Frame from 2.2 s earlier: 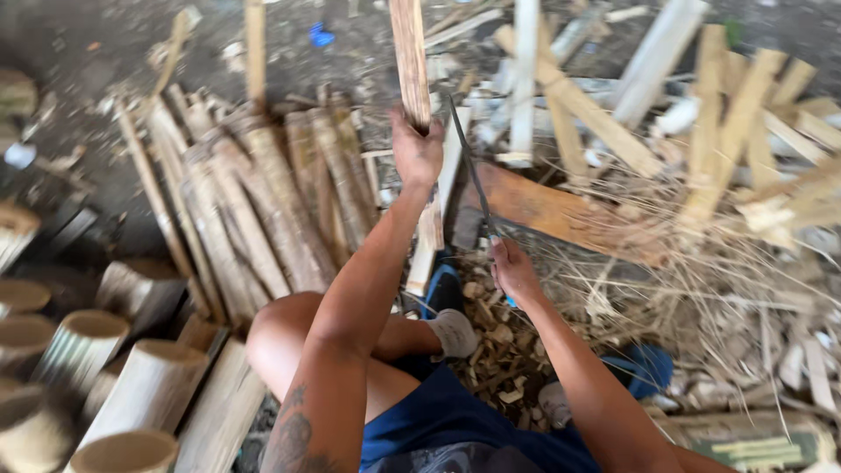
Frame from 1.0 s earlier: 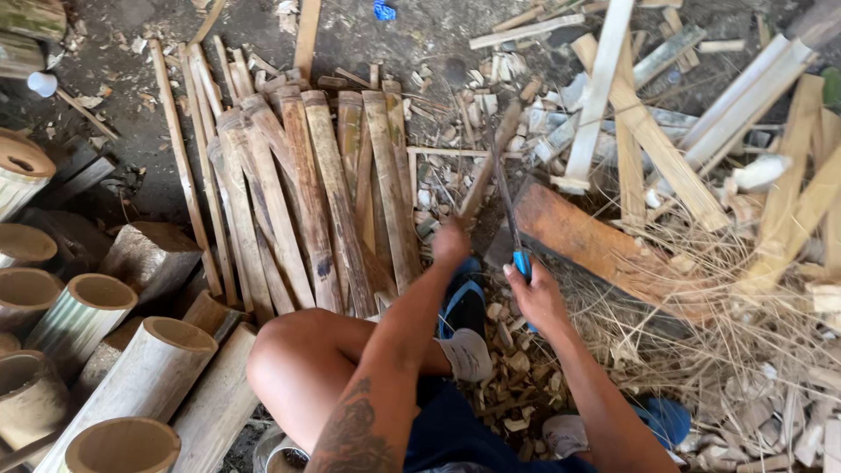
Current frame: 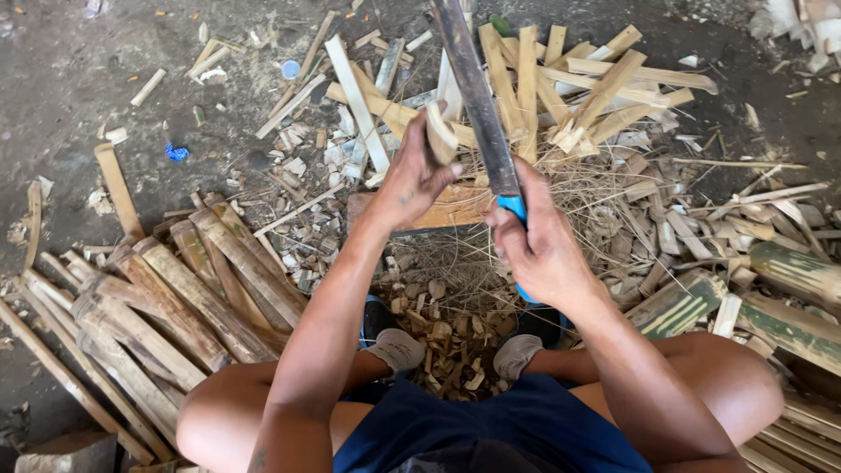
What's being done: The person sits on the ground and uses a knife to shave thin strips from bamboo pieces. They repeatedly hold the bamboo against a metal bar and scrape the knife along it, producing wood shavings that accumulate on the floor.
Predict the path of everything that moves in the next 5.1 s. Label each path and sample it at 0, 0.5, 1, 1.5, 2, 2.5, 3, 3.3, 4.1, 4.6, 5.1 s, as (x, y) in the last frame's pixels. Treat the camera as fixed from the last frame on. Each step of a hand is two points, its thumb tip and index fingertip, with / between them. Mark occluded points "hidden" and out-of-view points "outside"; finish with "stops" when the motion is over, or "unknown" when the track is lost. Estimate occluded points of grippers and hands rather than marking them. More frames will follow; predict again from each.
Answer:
machete with blue handle: (486, 131) (464, 120) (459, 114) (421, 117) (438, 80) (400, 106) (410, 156) (429, 132) (432, 187) (396, 202) (399, 194)
pale thick bamboo slat: (442, 138) (458, 171) (459, 171) (450, 175) (447, 147) (418, 143) (442, 175) (540, 85) (473, 121) (301, 149) (351, 133)
thin pale bamboo strip: hidden hidden hidden hidden hidden hidden hidden hidden hidden (327, 135) (371, 128)
left hand: (462, 170)/(436, 107) (470, 201)/(459, 135) (470, 202)/(459, 138) (458, 200)/(434, 147) (454, 175)/(414, 124) (372, 5)/(349, 17) (393, 89)/(351, 122) (376, 49)/(352, 65) (379, 102)/(378, 65) (217, 106)/(228, 97) (333, 103)/(332, 105)
right hand: (505, 217)/(512, 166) (493, 223)/(492, 181) (492, 229)/(496, 180) (501, 220)/(506, 206) (503, 184)/(508, 168) (472, 172)/(478, 165) (457, 198)/(465, 196) (503, 194)/(502, 188) (452, 225)/(457, 206) (402, 264)/(405, 255) (421, 238)/(428, 233)

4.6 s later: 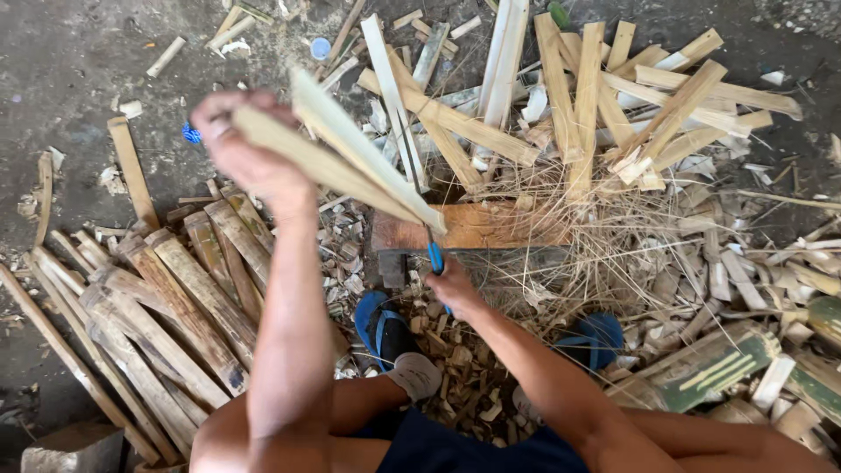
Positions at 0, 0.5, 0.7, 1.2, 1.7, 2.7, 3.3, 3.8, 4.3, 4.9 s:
machete with blue handle: (423, 208) (430, 205) (488, 144) (439, 218) (443, 228) (453, 206) (456, 211) (473, 211) (463, 209) (487, 225)
pale thick bamboo slat: (335, 171) (400, 164) (490, 147) (343, 163) (377, 117) (403, 142) (414, 143) (445, 172) (427, 202) (440, 208)
thin pale bamboo strip: (361, 145) (420, 147) (524, 109) (441, 139) (492, 121) (559, 99) (561, 106) (594, 103) (637, 130) (637, 130)
left hand: (239, 115)/(252, 101) (384, 130)/(379, 127) (505, 135)/(494, 127) (257, 131)/(247, 112) (384, 110)/(366, 61) (387, 107)/(365, 71) (391, 101)/(377, 52) (415, 86)/(388, 29) (418, 145)/(403, 148) (432, 167)/(416, 170)
right hand: (424, 276)/(428, 266) (451, 258)/(459, 251) (496, 229)/(497, 220) (432, 264)/(437, 262) (439, 256)/(450, 253) (469, 252)/(478, 245) (468, 255)/(479, 256) (484, 259)/(494, 256) (500, 281)/(494, 288) (495, 267)/(489, 278)

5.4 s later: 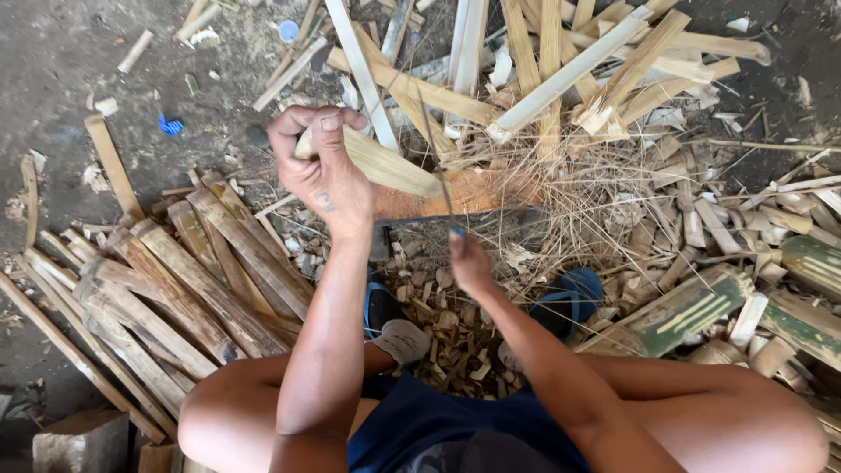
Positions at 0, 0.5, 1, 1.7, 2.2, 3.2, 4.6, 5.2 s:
machete with blue handle: (440, 177) (407, 144) (412, 130) (458, 200) (475, 204) (402, 169) (441, 206) (365, 262)
pale thick bamboo slat: (374, 162) (381, 140) (369, 111) (350, 109) (372, 108) (351, 164) (311, 140) (191, 307)
left hand: (332, 108)/(326, 113) (399, 118)/(378, 92) (395, 86)/(376, 85) (392, 141)/(382, 116) (412, 145)/(392, 128) (322, 131)/(337, 130) (358, 146)/(313, 124) (175, 260)/(100, 261)
right hand: (453, 231)/(451, 251) (453, 249)/(440, 257) (444, 223)/(439, 234) (473, 246)/(476, 267) (490, 250)/(486, 270) (456, 254)/(453, 270) (455, 235)/(456, 254) (360, 278)/(369, 283)

